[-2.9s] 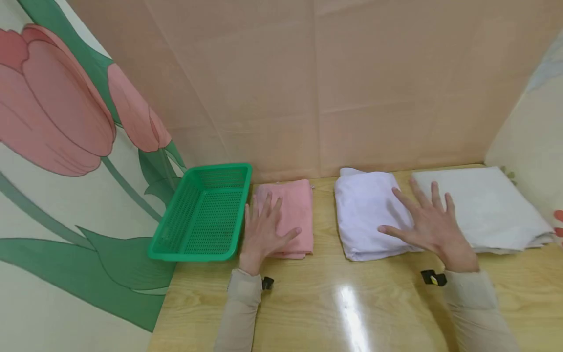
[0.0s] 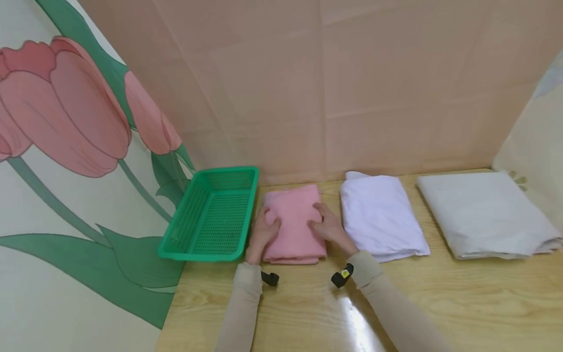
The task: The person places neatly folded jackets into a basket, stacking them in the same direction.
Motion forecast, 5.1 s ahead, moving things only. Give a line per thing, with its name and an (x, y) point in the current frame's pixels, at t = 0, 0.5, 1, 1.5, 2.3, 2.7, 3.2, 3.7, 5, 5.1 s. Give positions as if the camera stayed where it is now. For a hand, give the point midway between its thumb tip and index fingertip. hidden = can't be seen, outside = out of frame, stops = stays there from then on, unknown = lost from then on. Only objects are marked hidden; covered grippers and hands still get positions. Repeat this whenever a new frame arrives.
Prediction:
folded pink jacket: (293, 224) (297, 227) (299, 221) (295, 210) (253, 200) (232, 199) (217, 200) (212, 206) (218, 217) (218, 217)
left hand: (285, 214) (289, 216) (288, 209) (282, 197) (241, 185) (222, 184) (208, 185) (204, 191) (208, 196) (209, 197)
right hand: (322, 212) (321, 214) (323, 205) (321, 193) (283, 182) (265, 183) (250, 185) (245, 193) (238, 202) (238, 202)

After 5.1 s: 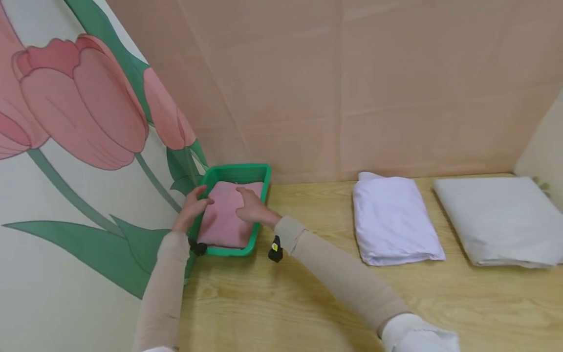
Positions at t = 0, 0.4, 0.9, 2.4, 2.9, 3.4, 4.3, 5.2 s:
left hand: (220, 193) (223, 192) (235, 190) (294, 187) (316, 192) (336, 195) (365, 205) (378, 212)
right hand: (248, 199) (253, 195) (272, 190) (361, 184) (389, 189) (410, 194) (427, 204) (428, 206)

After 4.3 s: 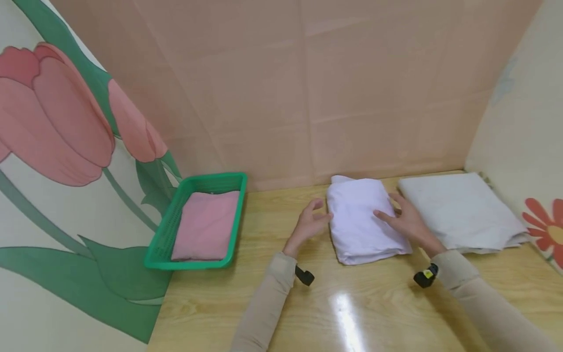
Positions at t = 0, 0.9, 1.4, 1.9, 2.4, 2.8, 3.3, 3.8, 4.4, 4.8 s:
folded lavender jacket: (366, 220) (367, 222) (367, 222) (367, 218) (359, 212) (351, 209) (335, 205) (317, 200) (285, 194) (257, 195)
left hand: (339, 207) (351, 212) (355, 214) (353, 211) (345, 205) (335, 201) (320, 197) (301, 192) (268, 186) (240, 188)
right hand: (394, 202) (395, 203) (391, 205) (393, 201) (387, 196) (379, 192) (364, 189) (345, 185) (313, 178) (287, 181)

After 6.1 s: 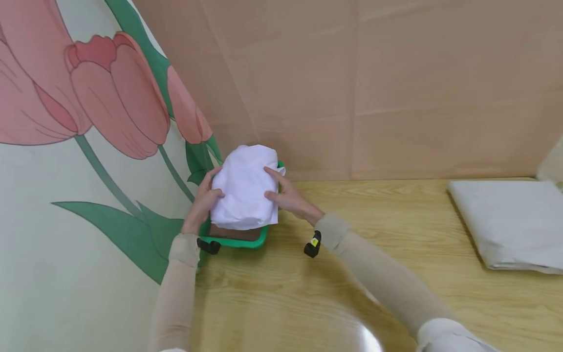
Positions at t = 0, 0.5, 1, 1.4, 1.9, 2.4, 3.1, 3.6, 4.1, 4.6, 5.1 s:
folded lavender jacket: (245, 188) (237, 190) (235, 192) (237, 201) (240, 204) stops
left hand: (231, 181) (224, 183) (223, 185) (222, 188) (229, 186) (242, 182) (268, 180) (296, 179) (317, 179) (345, 179) (368, 177)
right hand: (275, 180) (264, 183) (263, 186) (261, 192) (260, 194) (275, 191) (307, 184) (347, 180) (390, 178) (428, 175) (461, 173)

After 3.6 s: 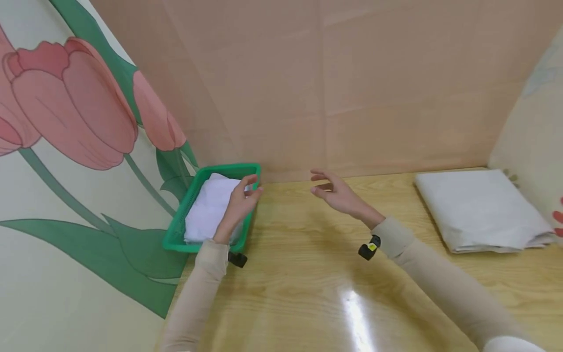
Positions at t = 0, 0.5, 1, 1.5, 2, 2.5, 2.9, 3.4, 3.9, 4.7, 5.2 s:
left hand: (271, 181) (292, 179) (319, 178) (341, 175) (361, 178) (379, 181) (395, 183) (412, 188) (429, 197) (444, 211) (451, 213)
right hand: (321, 179) (363, 174) (399, 170) (429, 166) (453, 173) (477, 172) (493, 175) (519, 191) (524, 198) (512, 206) (512, 204)

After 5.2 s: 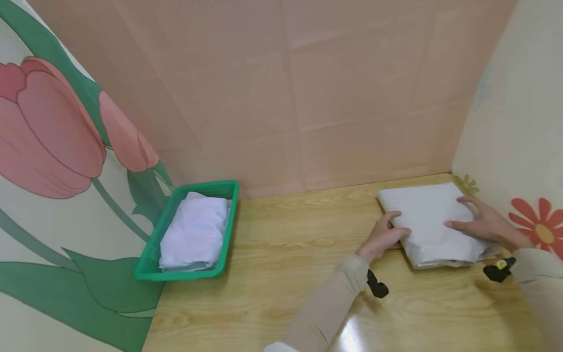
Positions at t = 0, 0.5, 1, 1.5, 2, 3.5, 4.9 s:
folded off-white jacket: (436, 225) (432, 227) (430, 229) (416, 224) (392, 220) (317, 215) (247, 212)
left hand: (419, 221) (418, 223) (412, 226) (398, 217) (373, 210) (298, 203) (227, 204)
right hand: (467, 210) (466, 213) (464, 214) (451, 212) (427, 206) (354, 199) (284, 199)

